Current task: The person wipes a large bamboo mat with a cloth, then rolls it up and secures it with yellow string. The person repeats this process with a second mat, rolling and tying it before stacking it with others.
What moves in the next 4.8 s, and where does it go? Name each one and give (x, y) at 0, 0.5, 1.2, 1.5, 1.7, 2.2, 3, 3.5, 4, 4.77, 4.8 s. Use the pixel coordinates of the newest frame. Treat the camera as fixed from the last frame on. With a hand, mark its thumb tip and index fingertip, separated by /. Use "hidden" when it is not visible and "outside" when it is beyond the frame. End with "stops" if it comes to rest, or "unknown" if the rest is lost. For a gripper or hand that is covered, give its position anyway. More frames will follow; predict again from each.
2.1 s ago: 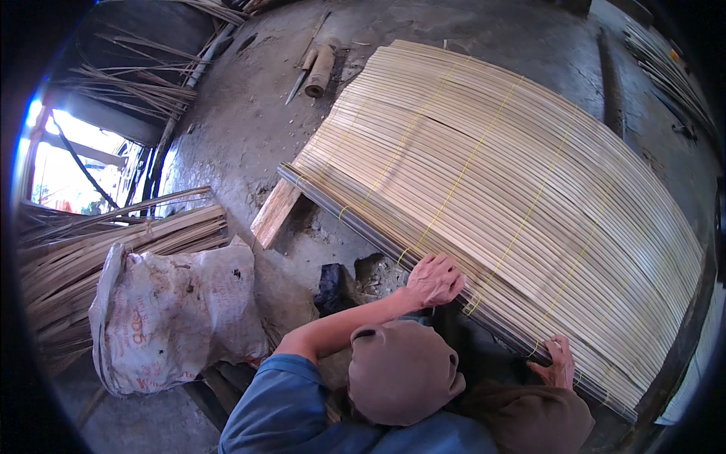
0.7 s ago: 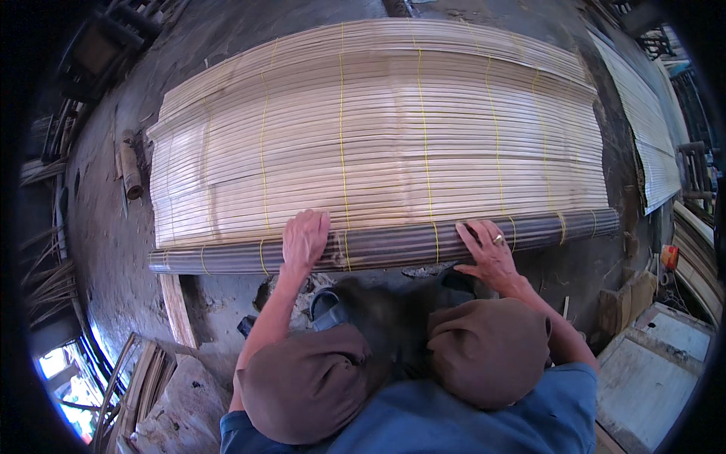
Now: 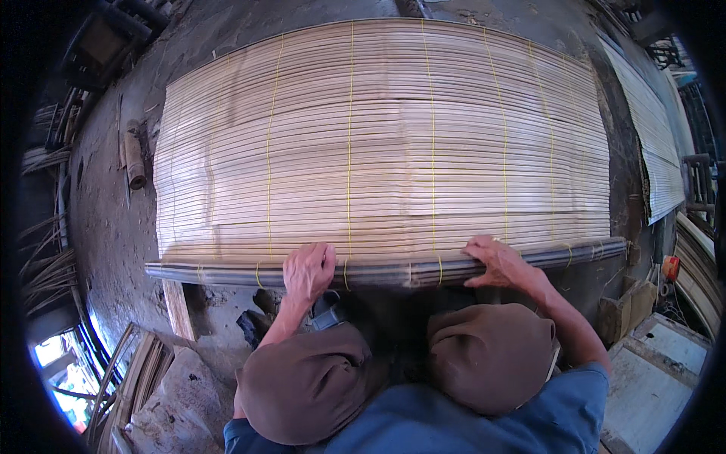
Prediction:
bamboo slat mat with yellow stitching: (388, 170) (389, 161) (386, 168) (390, 166) (388, 176) (390, 172) (389, 174) (392, 165) (387, 180) (388, 189) (386, 193)
left hand: (330, 251)/(324, 255) (337, 226)/(328, 224) (341, 214)/(332, 223) (343, 228)/(335, 222) (340, 283)/(335, 269) (347, 212)/(340, 217) (340, 250)/(336, 251) (350, 197)/(341, 201) (340, 249)/(336, 252) (358, 219)/(346, 224) (357, 229)/(344, 233)
right hand: (469, 286)/(464, 251) (473, 268)/(469, 230) (463, 278)/(459, 243) (468, 274)/(465, 234) (465, 299)/(461, 262) (462, 285)/(458, 242) (467, 290)/(461, 249) (470, 272)/(464, 226) (465, 294)/(459, 256) (455, 302)/(447, 264) (453, 309)/(445, 272)

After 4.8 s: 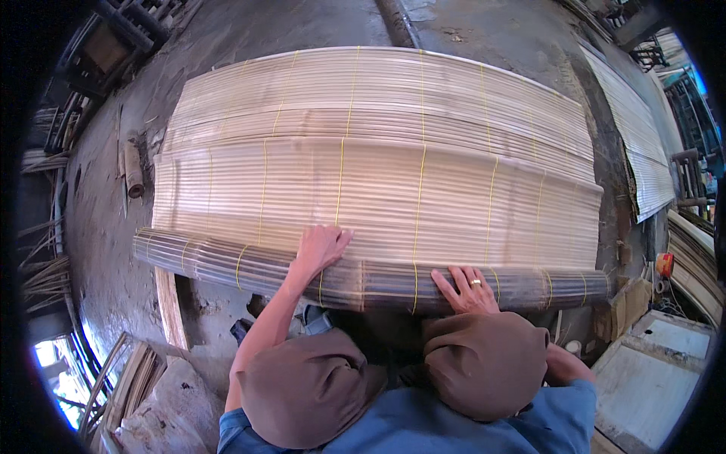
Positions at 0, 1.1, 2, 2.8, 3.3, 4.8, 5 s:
bamboo slat mat with yellow stitching: (377, 195) (348, 174) (354, 205) (345, 168) (322, 200) (370, 170) (364, 197)
left hand: (349, 231)/(337, 237) (264, 264)/(267, 259) (273, 286)/(295, 268) (284, 223)/(305, 203) (289, 261)/(311, 241) (279, 202)/(293, 185) (276, 228)/(288, 210)
right hand: (445, 307)/(435, 269) (459, 227)/(462, 217) (435, 320)/(433, 289) (442, 183)/(449, 184) (448, 225)/(450, 222) (438, 147)/(447, 157) (437, 173)/(449, 185)

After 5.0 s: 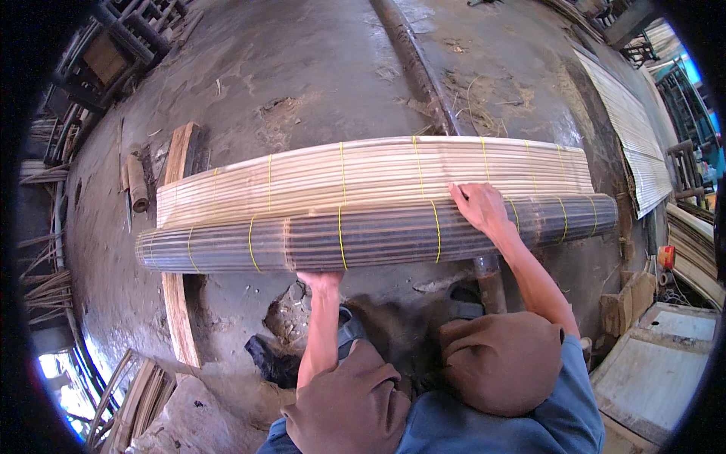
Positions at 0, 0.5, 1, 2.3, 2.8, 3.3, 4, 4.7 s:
bamboo slat mat with yellow stitching: (380, 213) (389, 247) (365, 212) (388, 277) (310, 269) (315, 270) (360, 234) (448, 199)
left hand: (291, 246)/(302, 228) (283, 279)/(301, 259) (296, 201)/(294, 191) (349, 310)/(334, 290) (295, 293)/(269, 306) (297, 279)/(293, 294) (284, 270)/(287, 271) (264, 271)/(272, 283)
right hand: (451, 187)/(462, 199) (444, 259)/(448, 240) (422, 163)/(434, 173) (476, 243)/(478, 209) (432, 257)/(427, 224) (434, 211)/(451, 227) (403, 179)/(426, 190) (424, 229)/(417, 196)

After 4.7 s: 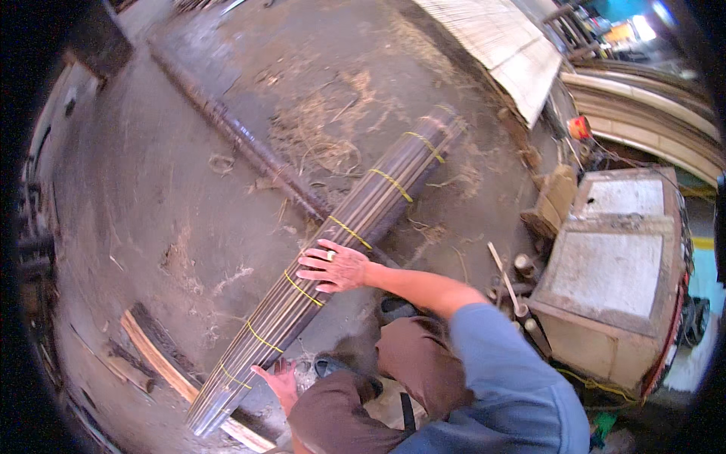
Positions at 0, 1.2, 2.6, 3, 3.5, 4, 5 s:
bamboo slat mat with yellow stitching: (323, 255) (293, 191) (293, 191) hidden hidden hidden hidden
left hand: (252, 368)/(262, 363) (280, 415)/(279, 412) (524, 139)/(507, 141) (531, 77)/(521, 78) (558, 64)/(548, 66) (601, 69)/(592, 68) (653, 148)/(653, 148)
right hand: (321, 289)/(300, 273) (507, 388)/(501, 388) (586, 253)/(578, 261) (595, 238)/(587, 243) (660, 175)/(654, 175) (669, 179)/(666, 180) (668, 173)/(668, 173)

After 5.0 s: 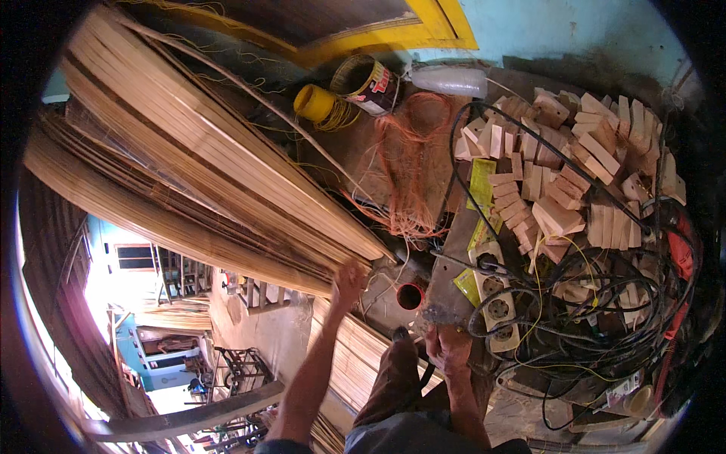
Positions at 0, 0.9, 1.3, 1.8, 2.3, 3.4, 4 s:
left hand: (360, 271)/(357, 263) (301, 205)/(301, 184) (315, 207)/(312, 183) (340, 200)/(340, 194) (359, 219)/(360, 199) (405, 302)/(407, 301) (450, 242)/(448, 245)
right hand: (430, 326)/(439, 341) (453, 332)/(454, 350) (449, 347)/(457, 349) (460, 329)/(461, 345) (469, 321)/(474, 323) (484, 324)/(492, 319) (471, 349)/(478, 346)

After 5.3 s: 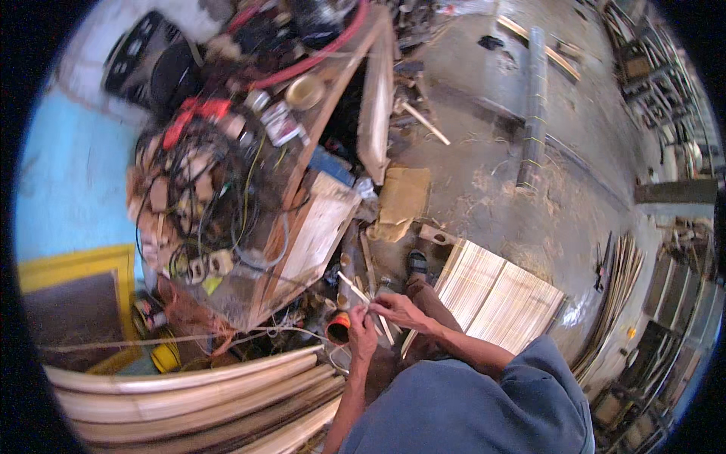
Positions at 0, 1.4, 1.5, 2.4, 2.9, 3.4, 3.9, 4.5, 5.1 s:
thin grey tying strip: (369, 310) (531, 63) (547, 50) (555, 44) (557, 41) hidden hidden (497, 101) (548, 98)
left hand: (368, 315)/(360, 306) (513, 60)/(513, 69) (516, 39)/(514, 46) (532, 39)/(526, 43) (560, 37)/(554, 45) (513, 16)/(507, 16) (542, 54)/(538, 54) (534, 105)/(528, 102) (564, 108)/(560, 106)
right hand: (372, 302)/(376, 302) (560, 66)/(546, 70) (598, 63)/(585, 60) (664, 140)/(663, 140) (566, 45)/(562, 49) (472, 88)/(463, 89) (480, 63)/(473, 63) (508, 94)/(508, 98) (517, 79)/(513, 82)

